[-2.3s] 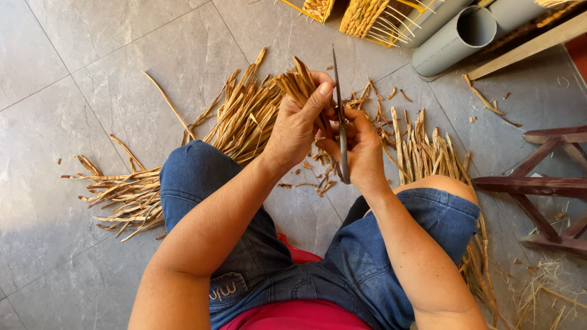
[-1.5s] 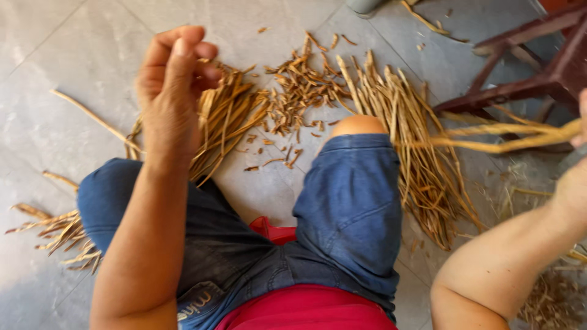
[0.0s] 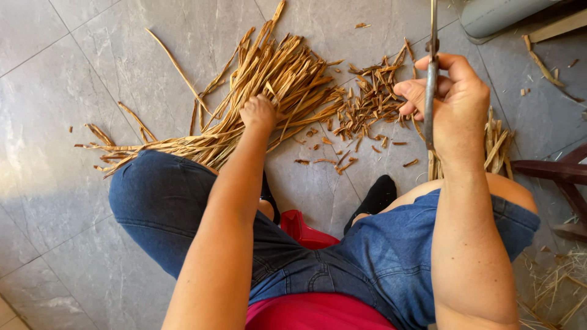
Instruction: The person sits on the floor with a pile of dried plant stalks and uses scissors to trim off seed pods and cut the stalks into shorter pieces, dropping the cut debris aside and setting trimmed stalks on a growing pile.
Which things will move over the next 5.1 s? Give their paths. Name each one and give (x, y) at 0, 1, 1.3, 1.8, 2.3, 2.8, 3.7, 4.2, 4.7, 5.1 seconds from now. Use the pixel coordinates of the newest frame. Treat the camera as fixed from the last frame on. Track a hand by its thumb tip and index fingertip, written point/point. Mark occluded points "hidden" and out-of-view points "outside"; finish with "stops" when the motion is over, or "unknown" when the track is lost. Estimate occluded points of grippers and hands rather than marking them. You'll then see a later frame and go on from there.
metal scissors: (433, 50) (464, 47) (474, 52) (470, 72) (490, 80) (506, 78) (414, 103) (410, 102) (410, 106) (406, 110)
bunch of dried stalks: hidden (363, 72) (396, 104) (371, 106) (385, 108) (389, 115) (349, 84) stops
left hand: (278, 105)/(257, 96) (358, 85)/(374, 89) (396, 124)/(409, 116) (393, 105)/(400, 106) (405, 116)/(410, 112) (412, 120)/(422, 115) (379, 73)/(383, 67) (388, 82)/(391, 74) (387, 82)/(389, 78) (385, 88)/(387, 85)
right hand: (404, 83)/(420, 64) (424, 88)/(431, 60) (416, 98)/(436, 68) (413, 102)/(449, 73) (421, 106)/(471, 73) (444, 98)/(485, 72) (387, 142)/(419, 91) (390, 144)/(408, 104) (384, 150)/(402, 112) (388, 150)/(400, 117)

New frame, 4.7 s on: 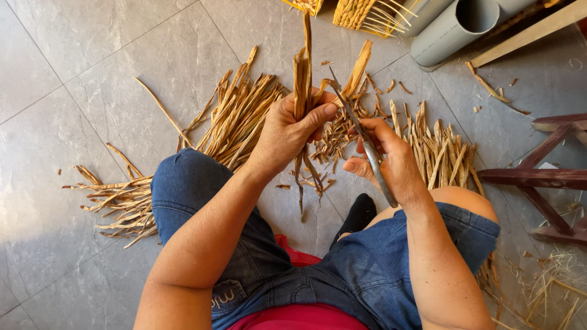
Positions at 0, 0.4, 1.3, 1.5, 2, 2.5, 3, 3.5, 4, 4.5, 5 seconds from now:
metal scissors: (359, 126) (358, 130) (448, 95) (449, 99) (363, 131) (379, 133) (370, 130) (384, 118) (379, 117) (393, 110) (424, 106)
bunch of dried stalks: (302, 112) (303, 111) (337, 134) (320, 123) (326, 120) (317, 118) (310, 115) (302, 113) (330, 142) (335, 144) (342, 144)
left hand: (333, 108)/(336, 105) (332, 113)/(336, 110) (348, 146)/(366, 137) (335, 119)/(349, 108) (337, 122)/(349, 115) (334, 114)/(344, 111) (328, 112)/(332, 110) (324, 111)/(330, 115) (345, 150)/(350, 148) (352, 152)/(356, 147) (349, 141)/(355, 141)
right hand: (341, 166)/(354, 132) (346, 166)/(355, 137) (396, 112)/(415, 95) (393, 116)/(420, 96) (352, 142)/(371, 117) (353, 157)/(377, 115) (353, 164)/(371, 122) (361, 149)/(372, 126) (366, 152)/(381, 114) (360, 146)/(377, 111) (376, 136)/(398, 105)

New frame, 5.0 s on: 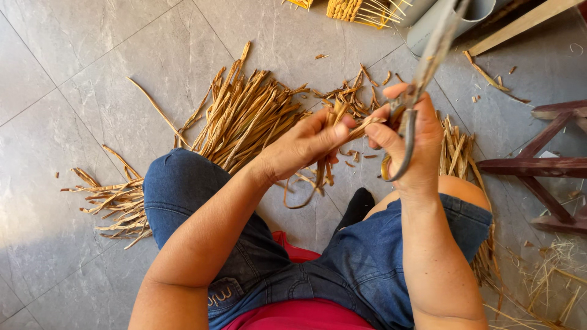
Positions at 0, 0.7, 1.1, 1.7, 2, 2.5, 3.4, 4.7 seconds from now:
metal scissors: (415, 93) (416, 89) (394, 102) (404, 99) (409, 99) (356, 110) (340, 110) outside
bunch of dried stalks: (334, 136) (330, 130) (327, 146) (332, 139) (331, 139) (317, 128) (317, 129) (537, 184)
left hand: (341, 132)/(348, 132) (344, 122)/(347, 118) (338, 120)/(349, 117) (349, 131)/(352, 131) (347, 130)/(350, 128) (323, 100)/(327, 98) (322, 95)/(322, 100) (248, 59)/(250, 48)
right hand: (368, 127)/(389, 93) (370, 125)/(392, 91) (354, 130)/(376, 100) (363, 128)/(382, 98) (366, 127)/(385, 98) (331, 143)/(359, 103) (321, 143)/(342, 117) (548, 200)/(575, 189)

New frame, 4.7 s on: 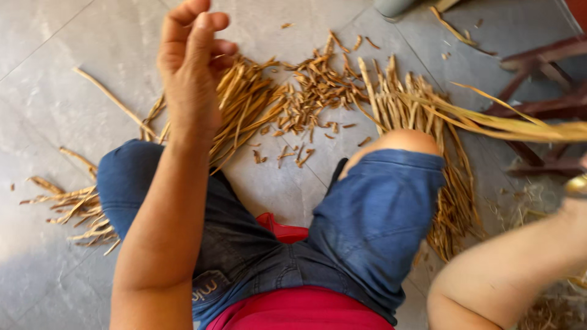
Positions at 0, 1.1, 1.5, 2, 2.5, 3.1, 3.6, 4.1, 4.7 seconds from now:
metal scissors: (577, 185) (386, 28) (344, 4) (344, 2) outside outside (391, 5) (380, 9) (333, 39)
bunch of dried stalks: hidden hidden hidden (206, 105) (188, 62) (275, 48) (315, 68) (322, 69) (295, 62)
left hand: (203, 19)/(203, 7) (183, 71)/(183, 71) (222, 117)/(212, 105) (216, 102)/(209, 97) (196, 54)/(190, 57) (292, 46)/(300, 47) (318, 72)/(330, 75) (309, 59)/(321, 77) (315, 58)/(314, 42)
right hand: (525, 141)/(550, 127) (361, 44)/(374, 21) (326, 40)/(333, 25) (328, 40)/(335, 24) (327, 31)/(334, 15) (318, 46)/(334, 16) (347, 46)/(367, 18) (343, 52)/(362, 24) (311, 82)/(321, 45)

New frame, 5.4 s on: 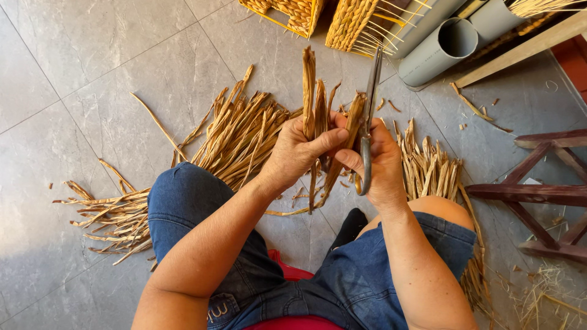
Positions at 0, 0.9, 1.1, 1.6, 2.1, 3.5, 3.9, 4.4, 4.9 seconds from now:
metal scissors: (367, 119) (401, 116) (391, 111) (349, 123) (348, 123) (389, 124) (409, 110) (392, 122) (362, 132)
bunch of dried stalks: (326, 136) (334, 145) (322, 138) (312, 128) (314, 130) (338, 151) (333, 149) (316, 137) (308, 134)
left hand: (342, 131)/(345, 124) (353, 148)/(356, 147) (339, 128)/(345, 130) (329, 113)/(335, 115) (329, 116)/(334, 117) (349, 145)/(347, 146) (348, 142)/(353, 157) (335, 126)/(347, 129) (331, 124)/(341, 125)
right hand: (341, 152)/(353, 124) (360, 140)/(389, 111) (355, 142)/(380, 108) (324, 155)/(352, 121) (325, 153)/(349, 130) (351, 137)/(377, 118) (368, 131)/(386, 110) (361, 143)/(377, 116) (343, 160)/(355, 133)

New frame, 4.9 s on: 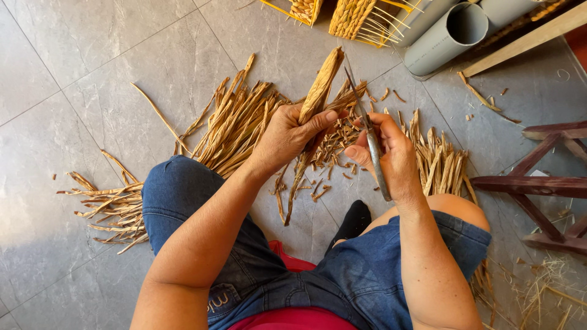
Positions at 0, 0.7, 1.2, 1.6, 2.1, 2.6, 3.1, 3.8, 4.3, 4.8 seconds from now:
metal scissors: (366, 121) (356, 127) (355, 135) (352, 136) (397, 114) (433, 103) (414, 109) (399, 108) (397, 110) (351, 118)
bunch of dried stalks: (310, 124) (294, 125) (293, 127) (291, 128) (302, 133) (334, 149) (322, 139) (333, 149) (333, 149) (314, 131)
left hand: (333, 113)/(344, 114) (321, 112)/(316, 118) (323, 123)/(312, 138) (321, 126)/(317, 130) (329, 139)/(324, 137) (343, 141)/(339, 153) (335, 122)/(326, 116) (354, 141)/(357, 137) (353, 142)/(355, 136) (328, 107)/(331, 106)
right hand: (346, 150)/(359, 122) (346, 166)/(362, 130) (342, 169)/(354, 139) (339, 169)/(353, 141) (363, 139)/(378, 116) (385, 133)/(401, 103) (368, 131)/(393, 110) (363, 134)/(387, 103) (362, 133)/(386, 104) (331, 153)/(355, 113)

